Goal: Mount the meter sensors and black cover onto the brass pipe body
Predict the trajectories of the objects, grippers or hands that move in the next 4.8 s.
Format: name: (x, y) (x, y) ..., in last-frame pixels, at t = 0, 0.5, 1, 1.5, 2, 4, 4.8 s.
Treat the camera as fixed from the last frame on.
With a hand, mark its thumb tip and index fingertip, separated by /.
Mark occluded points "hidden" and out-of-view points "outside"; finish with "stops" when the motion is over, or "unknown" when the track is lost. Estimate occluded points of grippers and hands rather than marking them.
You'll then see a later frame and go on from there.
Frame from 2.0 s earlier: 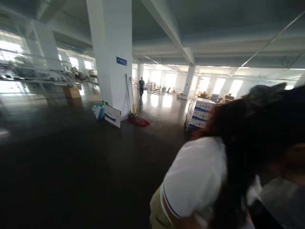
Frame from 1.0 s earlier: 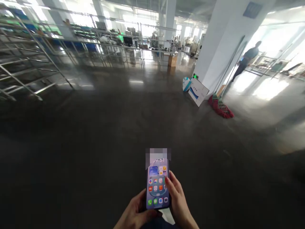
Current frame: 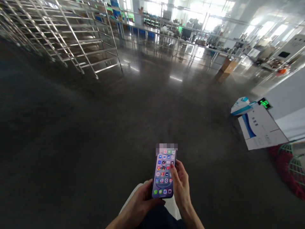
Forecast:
smartphone: (165, 173) (165, 104) (165, 78) (157, 62) (159, 52) (150, 33) (144, 30)
left hand: (165, 204)/(166, 184) (169, 111)/(168, 109) (167, 80)/(166, 81) (157, 64)/(157, 65) (160, 52)/(159, 54) (150, 34)/(150, 35) (144, 31)/(144, 31)

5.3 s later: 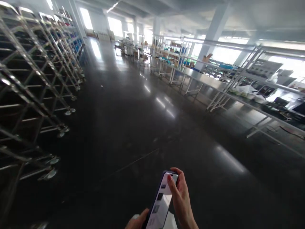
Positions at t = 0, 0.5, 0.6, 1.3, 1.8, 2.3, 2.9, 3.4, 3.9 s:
smartphone: (162, 200) (171, 104) (169, 98) (160, 76) (157, 68) (152, 62) (153, 59) (149, 56) (150, 54)
left hand: outside/(154, 217) (172, 110)/(172, 112) (171, 102)/(170, 103) (160, 77)/(160, 78) (158, 69)/(158, 70) (153, 63)/(153, 63) (153, 59)/(153, 60) (150, 56)/(150, 57) (150, 55)/(151, 55)
right hand: (170, 176)/(171, 171) (173, 99)/(173, 101) (171, 94)/(171, 96) (159, 79)/(161, 80) (158, 69)/(158, 70) (153, 64)/(154, 65) (154, 61)/(154, 61) (150, 57)/(150, 57) (151, 55)/(151, 56)

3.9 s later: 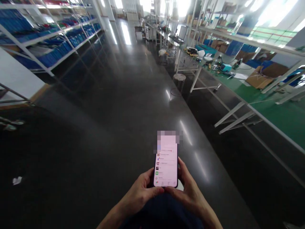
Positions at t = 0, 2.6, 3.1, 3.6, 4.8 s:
smartphone: (166, 161) (221, 43) (228, 39) (235, 35) (235, 35)
right hand: (168, 189)/(174, 157) (217, 38)/(222, 39) unknown

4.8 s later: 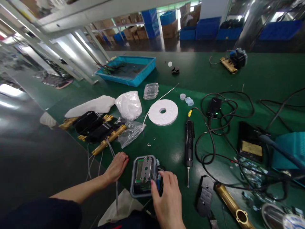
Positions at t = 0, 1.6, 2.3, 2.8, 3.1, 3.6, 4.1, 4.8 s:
clear-lidded meter module with sensor cables: (144, 176) (149, 166) (147, 169) (127, 179) (117, 178) (103, 195) (106, 192) (112, 198)
small metal plate: (147, 170) (177, 161) (175, 162) (175, 162) (175, 162) (175, 162) (172, 162) (169, 160)
brass pipe body with two ports: (240, 214) (240, 214) (245, 219) (245, 213) outside (151, 170) (147, 170) (147, 170)
left hand: (127, 159)/(128, 161) (124, 179)/(134, 156) (132, 189)/(137, 160) (106, 197)/(112, 173) (98, 196)/(97, 172) (76, 216)/(78, 193) (83, 211)/(84, 189) (88, 217)/(93, 194)
right hand: (156, 183)/(159, 174) (172, 168)/(180, 166) outside outside outside (143, 185)/(148, 178) (157, 169)/(163, 164) (165, 170)/(169, 165)

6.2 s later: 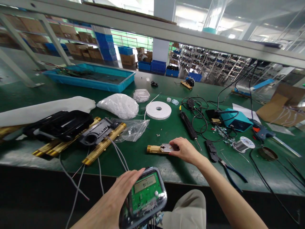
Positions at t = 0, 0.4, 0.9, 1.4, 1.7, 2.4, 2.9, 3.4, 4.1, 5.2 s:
clear-lidded meter module with sensor cables: (145, 197) (145, 196) (147, 194) (167, 198) (170, 203) (178, 161) (175, 153) (177, 142) (176, 149) (169, 149)
small metal plate: (169, 148) (176, 134) (175, 137) stops
left hand: (126, 224)/(140, 175) (127, 223)/(139, 175) (132, 220)/(142, 174) outside/(167, 174) outside/(168, 178) (158, 169)/(156, 148) (175, 168)/(166, 134) (176, 154)/(159, 127) (172, 171)/(154, 132) (159, 174)/(146, 132)
right hand: (170, 154)/(169, 148) (176, 140)/(177, 135) (183, 136)/(183, 133) outside/(180, 172) outside/(178, 173) (198, 169)/(186, 151) (197, 152)/(187, 141) (187, 201)/(180, 189) (182, 201)/(180, 196) (175, 207)/(163, 204)

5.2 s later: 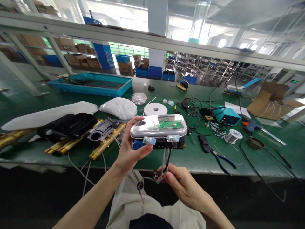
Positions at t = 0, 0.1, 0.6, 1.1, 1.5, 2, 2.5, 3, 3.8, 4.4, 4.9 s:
clear-lidded meter module with sensor cables: (159, 130) (158, 130) (151, 126) (146, 126) (148, 123) (151, 123) (148, 121) (143, 119) (135, 112) (142, 123) (142, 125)
left hand: (151, 146)/(142, 120) (151, 145)/(140, 119) (149, 140)/(135, 120) (146, 136)/(131, 121) (148, 136)/(132, 119) (149, 138)/(133, 117) (147, 135)/(131, 114) (136, 129)/(127, 109) (131, 121)/(121, 103) (139, 130)/(131, 116) (140, 131)/(132, 119)
right hand: (166, 175)/(158, 178) (161, 186)/(155, 182) (161, 184)/(160, 186) (170, 186)/(167, 190) (151, 188)/(156, 188) (166, 165)/(157, 165) (161, 179)/(153, 166) (170, 165)/(168, 165) (188, 148)/(186, 147) (183, 154)/(182, 153) (180, 152)/(181, 154)

